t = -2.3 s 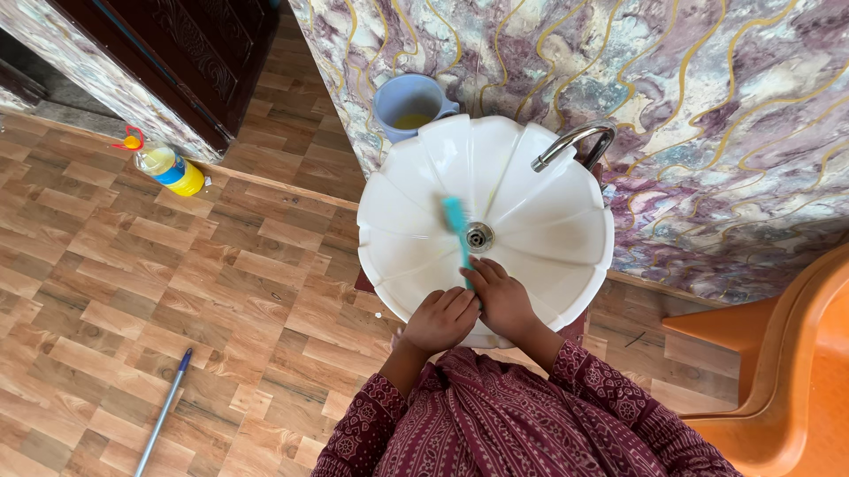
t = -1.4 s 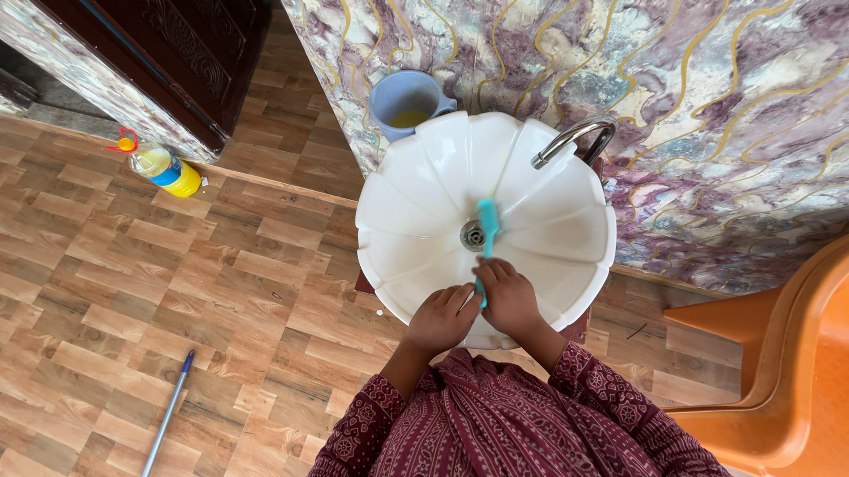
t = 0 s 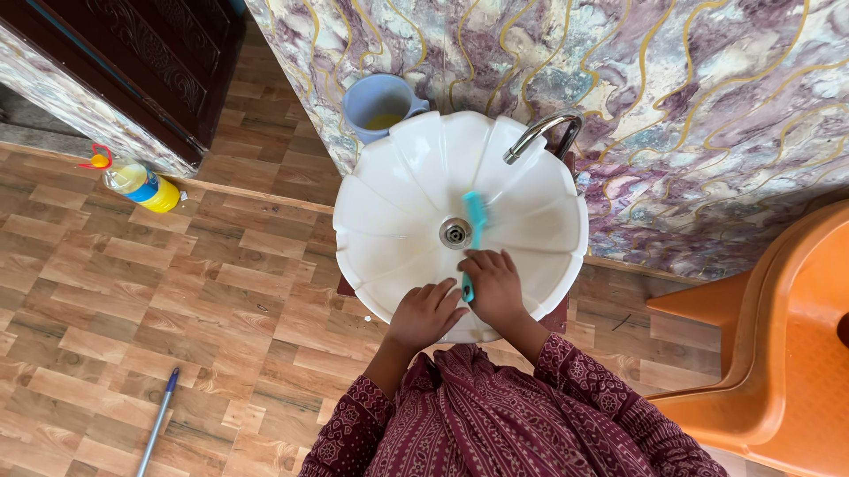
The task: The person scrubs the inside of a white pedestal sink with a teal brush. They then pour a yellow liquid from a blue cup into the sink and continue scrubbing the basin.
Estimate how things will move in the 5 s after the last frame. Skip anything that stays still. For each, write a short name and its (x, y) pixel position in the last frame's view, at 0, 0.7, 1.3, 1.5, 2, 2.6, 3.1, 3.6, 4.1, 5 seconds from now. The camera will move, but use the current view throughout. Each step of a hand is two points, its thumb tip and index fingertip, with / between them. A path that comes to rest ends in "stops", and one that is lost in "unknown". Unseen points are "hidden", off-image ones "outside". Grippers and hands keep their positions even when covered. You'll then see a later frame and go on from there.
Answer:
teal scrub brush: (475, 244) (461, 274) (466, 245) (451, 258) (462, 246) (442, 256) (410, 271) (400, 259) (434, 252) (437, 284)
left hand: (464, 311)/(454, 292) (468, 319)/(469, 292) (477, 311)/(464, 287) (473, 320)/(471, 294) (463, 305)/(468, 289) (458, 311)/(464, 297) (448, 334)/(443, 311) (425, 313)/(429, 304) (423, 317)/(427, 297) (410, 345)/(419, 324)
right hand: (467, 283)/(465, 269) (459, 302)/(456, 283) (460, 289)/(454, 268) (460, 300)/(454, 277) (470, 294)/(458, 267) (460, 306)/(449, 272) (436, 325)/(427, 276) (414, 316)/(413, 270) (433, 289)/(434, 269) (417, 321)/(430, 308)

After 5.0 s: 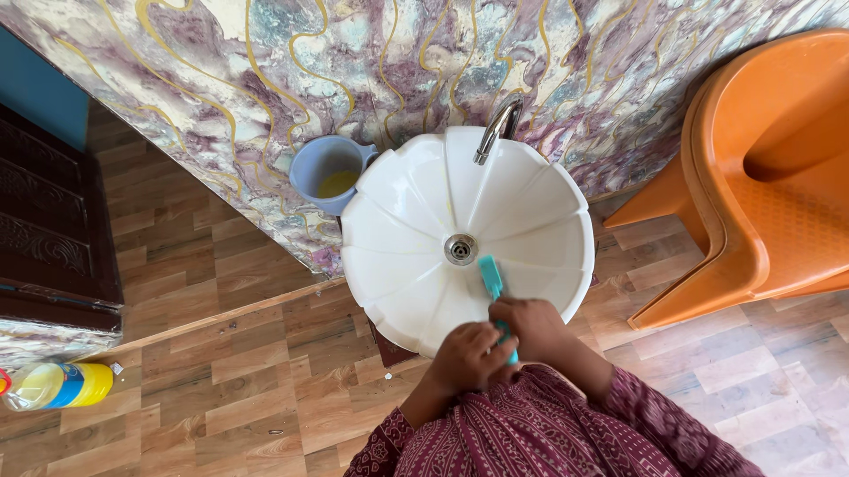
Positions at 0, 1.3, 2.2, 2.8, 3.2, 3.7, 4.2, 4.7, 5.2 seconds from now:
teal scrub brush: (499, 299) (538, 260) (514, 251) (515, 228) (504, 223) (496, 250) (491, 244) (491, 251) (475, 232)
left hand: (518, 364)/(512, 341) (567, 313)/(556, 288) (558, 301)/(545, 280) (550, 288)/(537, 266) (540, 280)/(528, 260) (552, 288)/(537, 266) (530, 281)/(522, 261) (529, 284)/(522, 270) (508, 282)/(504, 277)
right hand: (498, 341)/(501, 324) (546, 299)/(541, 284) (531, 280)/(519, 269) (526, 263)/(515, 248) (519, 259)/(506, 243) (519, 273)/(498, 256) (527, 278)/(506, 250) (519, 279)/(500, 251) (504, 264)/(481, 252)

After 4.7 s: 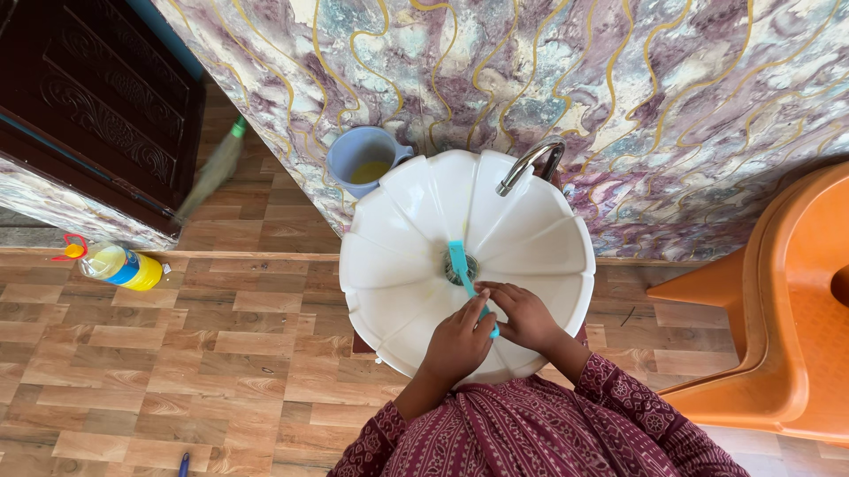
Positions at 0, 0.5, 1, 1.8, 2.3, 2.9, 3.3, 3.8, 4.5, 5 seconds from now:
teal scrub brush: (468, 284) (464, 259) (476, 244) (468, 259) (473, 254) (476, 212) (478, 211) (480, 200) (478, 263) (494, 249)
left hand: (491, 330)/(489, 314) (476, 320)/(474, 314) (478, 313)/(477, 302) (478, 316)/(480, 295) (480, 313)/(486, 279) (481, 307)/(484, 270) (481, 306)/(485, 268) (484, 298)/(487, 257) (499, 333)/(499, 297) (507, 340)/(506, 302)
right hand: (488, 322)/(478, 288) (483, 301)/(464, 281) (482, 291)/(476, 269) (482, 300)/(473, 277) (487, 284)/(478, 263) (489, 265)/(477, 239) (490, 258)/(479, 234) (494, 251)/(482, 222) (495, 297)/(482, 275) (508, 293)/(497, 271)

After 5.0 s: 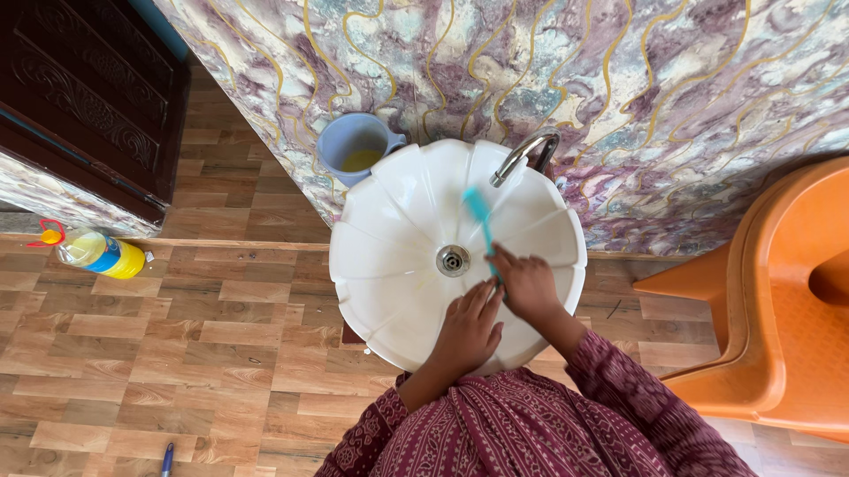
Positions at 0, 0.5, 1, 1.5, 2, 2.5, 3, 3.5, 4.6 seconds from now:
teal scrub brush: (487, 236) (486, 227) (477, 228) (492, 250) (482, 278) (497, 268) (526, 254) (497, 248) (507, 277)
left hand: (499, 326)/(499, 289) (500, 322)/(494, 279) (501, 314)/(491, 279) (513, 330)/(512, 296) (521, 333)/(517, 307) (519, 336)/(519, 310) (526, 341)/(522, 303) (519, 288)/(520, 251) (531, 348)/(528, 314)
right hand: (501, 281)/(490, 258) (498, 273)/(488, 248) (491, 274)/(480, 251) (512, 293)/(496, 266) (509, 312)/(492, 287) (519, 310)/(504, 284) (527, 294)/(521, 274) (515, 262)/(504, 243) (522, 315)/(511, 278)

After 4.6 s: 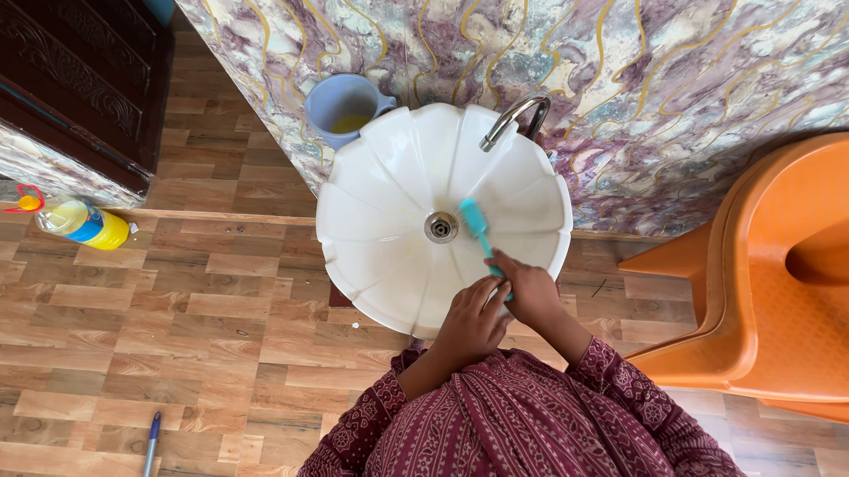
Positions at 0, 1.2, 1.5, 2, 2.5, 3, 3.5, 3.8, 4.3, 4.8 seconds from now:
teal scrub brush: (487, 248) (436, 263) (405, 286) (427, 271) (398, 274) (422, 260) (399, 260) (416, 262) (409, 259) (389, 243)
left hand: (507, 318)/(505, 284) (463, 321)/(473, 296) (471, 330)/(472, 305) (448, 327)/(459, 306) (439, 324)/(448, 309) (437, 323)/(439, 310) (433, 318)/(434, 303) (424, 315)/(429, 296) (423, 314)/(425, 293) (423, 311)/(421, 281)
right hand: (500, 286)/(491, 249) (455, 306)/(449, 279) (447, 306)/(430, 291) (452, 304)/(440, 278) (426, 310)/(415, 290) (431, 303)/(430, 266) (423, 301)/(409, 270) (425, 295)/(416, 269) (411, 292)/(405, 268) (399, 279)/(391, 256)

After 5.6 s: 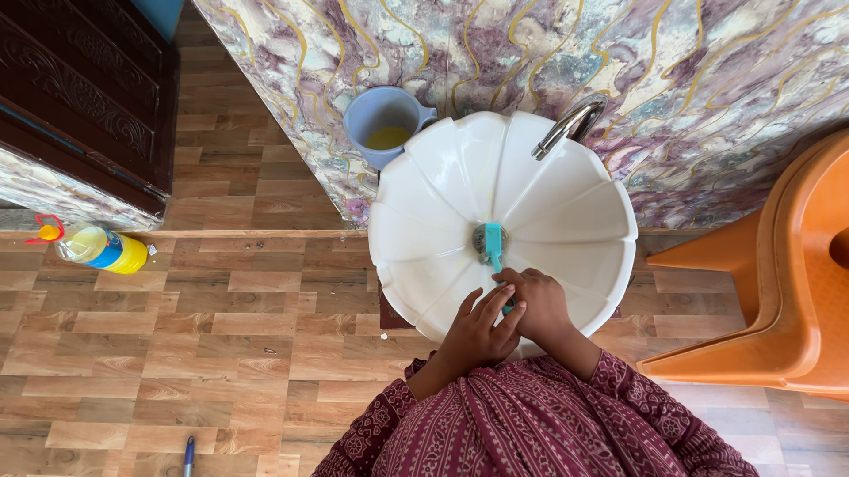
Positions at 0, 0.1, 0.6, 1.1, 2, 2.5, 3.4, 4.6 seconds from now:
teal scrub brush: (499, 268) (492, 267) (466, 277) (469, 262) (468, 258) (459, 261) (464, 260) (501, 270)
left hand: (516, 327)/(522, 304) (514, 326)/(522, 304) (520, 332)/(529, 314) (510, 328)/(515, 300) (507, 325)/(515, 294) (503, 322)/(511, 299) (507, 322)/(515, 296) (525, 338)/(532, 318)
right hand: (502, 299)/(499, 279) (498, 292)/(493, 275) (491, 314)/(482, 288) (482, 297)/(478, 277) (482, 295)/(476, 269) (477, 298)/(470, 275) (483, 296)/(473, 271) (508, 310)/(508, 281)

